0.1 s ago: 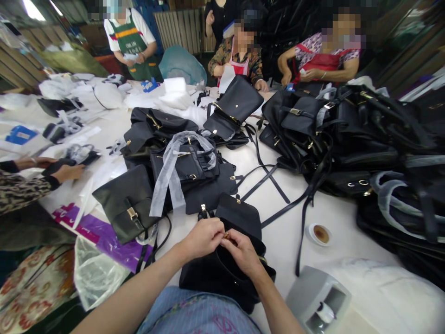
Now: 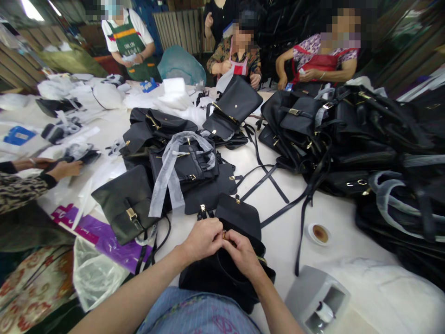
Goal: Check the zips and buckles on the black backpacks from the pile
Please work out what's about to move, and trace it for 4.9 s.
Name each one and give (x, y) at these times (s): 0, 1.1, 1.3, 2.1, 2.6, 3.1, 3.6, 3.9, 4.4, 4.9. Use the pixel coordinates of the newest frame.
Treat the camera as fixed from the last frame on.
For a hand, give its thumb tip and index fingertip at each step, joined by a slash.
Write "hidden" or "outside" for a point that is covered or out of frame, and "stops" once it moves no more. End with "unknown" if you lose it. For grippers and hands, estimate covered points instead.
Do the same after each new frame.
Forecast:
left hand: (219, 235)/(218, 241) (223, 229)/(232, 230) (225, 233)/(223, 240) (208, 225)/(209, 226) (194, 227)/(198, 230) (220, 236)/(221, 242) (214, 235)/(214, 242) (211, 236)/(212, 243) (215, 233)/(219, 238) (215, 237)/(214, 240)

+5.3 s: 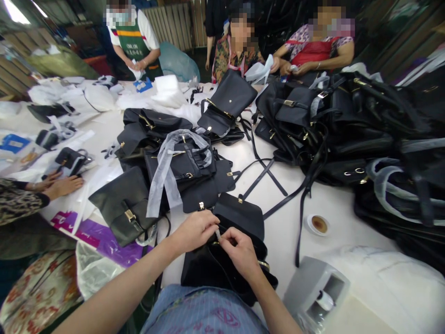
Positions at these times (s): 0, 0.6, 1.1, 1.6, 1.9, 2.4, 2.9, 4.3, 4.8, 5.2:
left hand: (215, 227)/(217, 229) (213, 220)/(209, 227) (213, 233)/(214, 238) (214, 227)/(213, 234) (211, 239)/(210, 245) (216, 236)/(215, 242) (219, 233)/(219, 237) (217, 239)/(216, 242) (214, 242)/(213, 245) (204, 231)/(200, 238)
right hand: (222, 239)/(225, 247) (222, 240)/(225, 248) (222, 241)/(226, 247) (224, 238)/(226, 246) (223, 235)/(224, 242) (225, 231)/(222, 233) (223, 230)/(224, 237) (225, 237)/(226, 244) (221, 240)/(221, 246) (222, 251)/(218, 238)

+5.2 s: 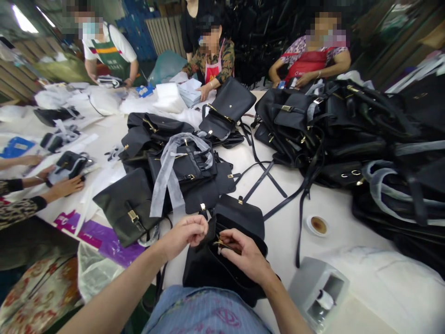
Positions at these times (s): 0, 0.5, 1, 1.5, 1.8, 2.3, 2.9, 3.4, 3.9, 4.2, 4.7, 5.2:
black backpack with gold zip and buckle: (227, 254) (226, 256) (224, 253) (226, 256) (226, 253) (230, 251) (226, 250) (234, 258) (227, 260) (234, 258) (235, 254) (237, 256)
left hand: (206, 229)/(202, 237) (129, 302)/(144, 279) (205, 258)/(215, 241) (216, 236)/(218, 243) (218, 220)/(219, 227) (211, 269)/(210, 277) (225, 199)/(229, 182) (210, 277)/(212, 281) (224, 280)/(227, 276) (234, 305)/(242, 280) (244, 300)/(248, 281) (243, 296)/(248, 290)
right hand: (223, 250)/(219, 237) (221, 246)/(213, 243) (215, 251)/(210, 254) (266, 284)/(263, 250) (270, 241)/(261, 238) (255, 222)/(251, 214) (257, 239)/(252, 230) (272, 259)/(258, 253) (270, 270)/(249, 263) (255, 290)/(242, 285) (255, 290)/(251, 300) (248, 289)/(247, 296)

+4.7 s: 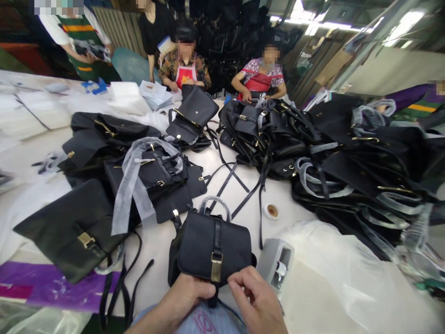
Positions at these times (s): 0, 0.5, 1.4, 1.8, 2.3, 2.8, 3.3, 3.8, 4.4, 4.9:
black backpack with gold zip and buckle: (211, 252) (213, 254) (212, 251) (211, 253) (205, 254) (192, 261) (194, 272) (195, 274) (194, 268) (193, 268)
left hand: (222, 292)/(224, 274) (221, 290)/(225, 283) (224, 285)/(230, 271) (225, 289)/(227, 277) (209, 296)/(214, 273) (175, 285)/(170, 287) (171, 296)/(167, 296) (178, 303)/(175, 297) (186, 306)/(189, 297) (181, 306)/(183, 299)
right hand: (231, 281)/(228, 291) (225, 282)/(225, 288) (243, 272)/(239, 288) (226, 261)/(225, 273) (236, 264)/(221, 252) (189, 281)/(187, 279) (182, 263)/(180, 266) (185, 267)/(188, 278) (194, 285)/(197, 291) (191, 265)/(194, 275)

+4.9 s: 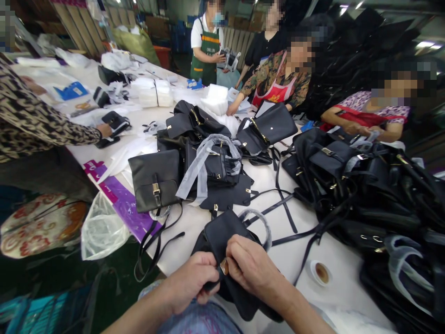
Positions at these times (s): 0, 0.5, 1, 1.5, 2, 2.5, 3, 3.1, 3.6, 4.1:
black backpack with gold zip and buckle: (233, 261) (234, 259) (232, 261) (223, 273) (223, 277) (221, 284) (221, 285) (221, 285) (230, 271) (229, 271)
left hand: (217, 282)/(218, 278) (216, 275)/(214, 271) (213, 287)/(214, 283) (187, 285)/(187, 281) (197, 275)/(197, 285) (192, 276)/(192, 288) (194, 278)/(194, 282) (190, 265)/(191, 275) (175, 243)/(197, 241) (201, 262)/(192, 272)
right hand: (230, 256)/(229, 267) (237, 251)/(227, 244) (232, 250)/(228, 259) (207, 276)/(204, 263) (206, 274)/(205, 271) (202, 282)/(202, 280) (201, 284)/(202, 283) (202, 282)/(202, 279) (217, 266)/(216, 259) (219, 269)/(218, 260)

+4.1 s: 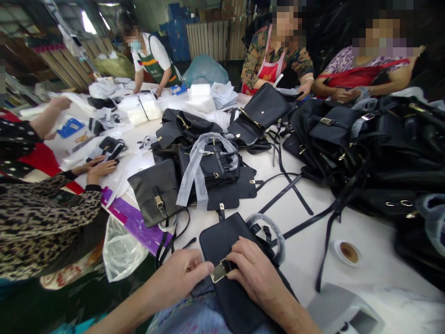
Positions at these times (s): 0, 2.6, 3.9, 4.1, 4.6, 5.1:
black backpack with gold zip and buckle: (240, 272) (256, 254) (259, 246) (260, 246) (253, 249) (252, 251)
left hand: (209, 268)/(203, 279) (274, 268)/(284, 311) (238, 245)/(260, 247) (232, 248)/(244, 257) (231, 249)/(235, 257) (231, 231)/(234, 236)

